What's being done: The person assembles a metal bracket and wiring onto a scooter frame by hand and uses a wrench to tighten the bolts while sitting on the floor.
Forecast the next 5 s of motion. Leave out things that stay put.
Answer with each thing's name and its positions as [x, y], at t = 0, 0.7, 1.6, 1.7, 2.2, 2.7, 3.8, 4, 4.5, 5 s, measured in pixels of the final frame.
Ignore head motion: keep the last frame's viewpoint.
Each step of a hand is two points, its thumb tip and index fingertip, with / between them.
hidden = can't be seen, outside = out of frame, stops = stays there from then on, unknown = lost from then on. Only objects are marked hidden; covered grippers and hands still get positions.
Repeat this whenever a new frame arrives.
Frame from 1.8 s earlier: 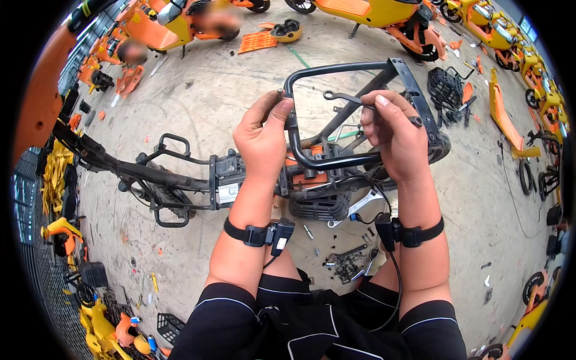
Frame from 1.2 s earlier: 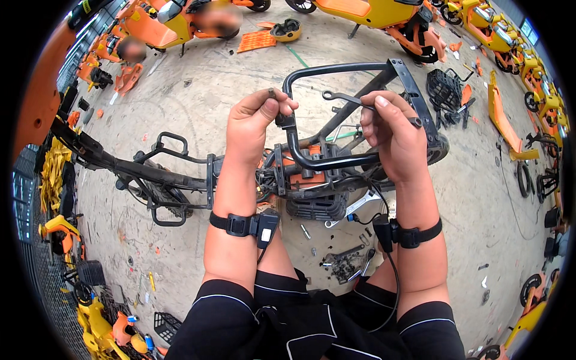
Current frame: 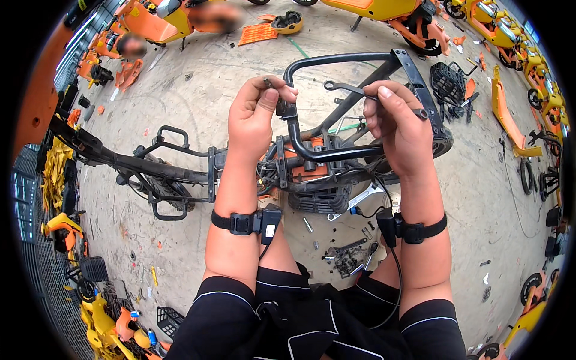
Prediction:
dark metal ring wrench: [373, 96] [371, 96] [371, 97] [370, 98] [370, 99] [385, 118] [308, 93] [307, 84] [313, 85] [313, 87]
left hand: [274, 88]/[284, 84] [278, 92]/[277, 83] [279, 90]/[274, 79] [278, 91]/[274, 79] [278, 92]/[280, 82] [278, 92]/[276, 81] [294, 94]/[298, 88] [294, 95]/[301, 91] [298, 91]/[309, 85] [300, 97]/[302, 87]
right hand: [384, 90]/[366, 91] [383, 90]/[364, 89] [381, 89]/[362, 91] [381, 89]/[362, 92] [380, 91]/[361, 93] [412, 78]/[370, 88] [280, 89]/[274, 77] [279, 88]/[272, 86] [282, 85]/[281, 83] [281, 87]/[278, 83]

